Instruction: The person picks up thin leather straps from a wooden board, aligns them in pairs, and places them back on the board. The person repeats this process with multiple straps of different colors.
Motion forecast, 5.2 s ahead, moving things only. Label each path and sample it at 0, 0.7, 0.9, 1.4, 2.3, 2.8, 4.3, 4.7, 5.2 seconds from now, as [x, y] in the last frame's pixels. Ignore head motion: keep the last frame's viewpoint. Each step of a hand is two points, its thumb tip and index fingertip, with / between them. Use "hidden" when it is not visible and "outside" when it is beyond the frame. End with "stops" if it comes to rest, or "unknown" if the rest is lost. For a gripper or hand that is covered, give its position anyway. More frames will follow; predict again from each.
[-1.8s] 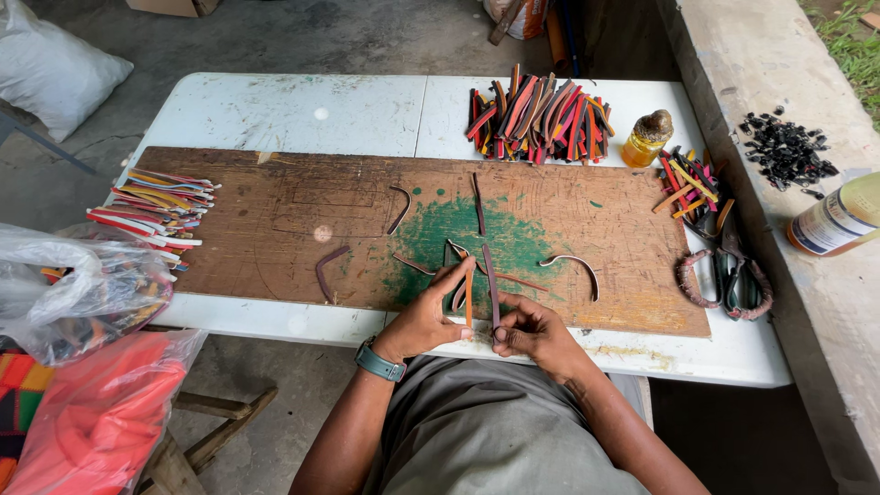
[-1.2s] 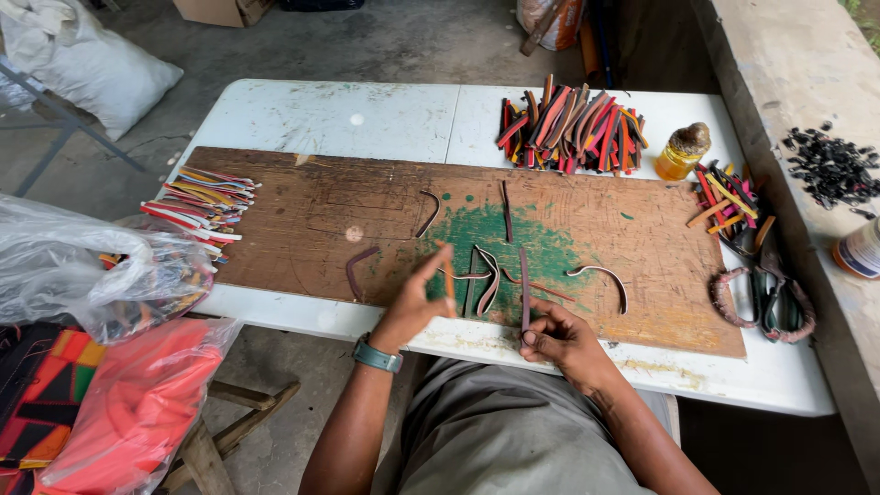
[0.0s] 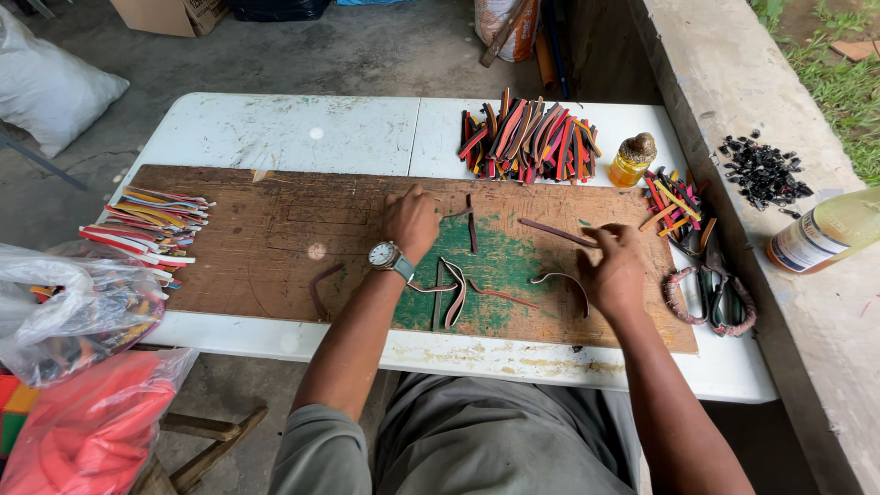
orange leather strap: hidden [408, 249] [458, 274] [520, 315] [523, 310] [529, 302] [531, 331] [529, 324] [532, 300]
dark purple leather strap: [472, 224] [529, 217] [522, 296] [539, 295] [546, 310] [548, 304] stops
curved dark brown leather strap: [458, 213] [439, 248] stops
left hand: [436, 218]/[426, 214] [409, 219]/[413, 215] [461, 226]/[476, 246] [531, 278]/[542, 282] [527, 332]/[535, 274] [529, 335]/[529, 262] [528, 340]/[535, 305] [534, 333]/[538, 291] [529, 338]/[537, 260]
right hand: [576, 253]/[580, 232] [531, 242]/[530, 242] [543, 288]/[539, 282] [561, 303]/[555, 303] [539, 346]/[541, 302] [540, 345]/[546, 291] [543, 344]/[536, 286] [546, 347]/[546, 284] [546, 352]/[553, 284]

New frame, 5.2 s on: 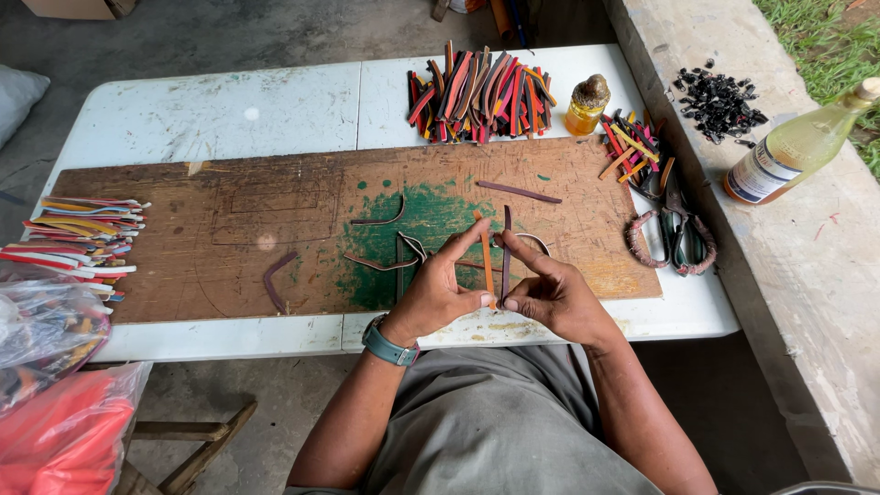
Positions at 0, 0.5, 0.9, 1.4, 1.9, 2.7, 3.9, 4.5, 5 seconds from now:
orange leather strap: [487, 258] [488, 259] [489, 257] [492, 257] [485, 253] [484, 256] [491, 281] [491, 286] [494, 290]
dark purple leather strap: [506, 256] [508, 253] [507, 254] [501, 258] [496, 252] [503, 260] [498, 280] [498, 285] [501, 289]
left hand: [488, 297]/[487, 218] [497, 295]/[485, 215] [494, 290]/[482, 216] [494, 296]/[488, 222] [487, 284]/[477, 216] [484, 282]/[478, 220] [489, 279]/[494, 244] [489, 287]/[498, 247] [490, 274]/[493, 250]
right hand: [508, 308]/[508, 240] [507, 305]/[511, 234] [504, 304]/[510, 234] [499, 305]/[502, 237] [504, 292]/[512, 244] [505, 285]/[514, 247] [504, 287]/[508, 256] [505, 277]/[508, 241] [509, 280]/[514, 244]

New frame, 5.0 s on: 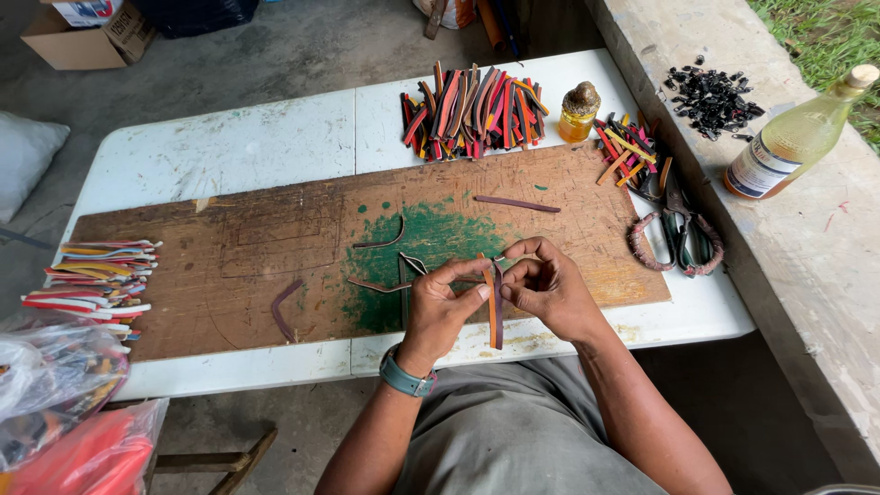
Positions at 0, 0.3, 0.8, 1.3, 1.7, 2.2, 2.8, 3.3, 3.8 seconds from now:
orange leather strap: [492, 305] [498, 305] [501, 312] [496, 317] [488, 329] [494, 325] [496, 334] [492, 339] [460, 171]
dark purple leather strap: [499, 304] [505, 304] [508, 311] [503, 317] [495, 329] [501, 325] [503, 334] [499, 339] [466, 171]
left hand: [487, 289]/[488, 265] [496, 283]/[498, 261] [492, 281]/[490, 260] [489, 284]/[476, 254] [486, 289]/[483, 268] [487, 285]/[489, 274] [486, 286]/[479, 272] [492, 286]/[485, 269] [464, 172]/[454, 151]
right hand: [507, 294]/[509, 258] [507, 290]/[507, 256] [510, 283]/[514, 252] [504, 287]/[510, 258] [502, 296]/[502, 276] [503, 284]/[503, 281] [502, 289]/[501, 283] [501, 287]/[505, 286] [562, 258]/[565, 241]

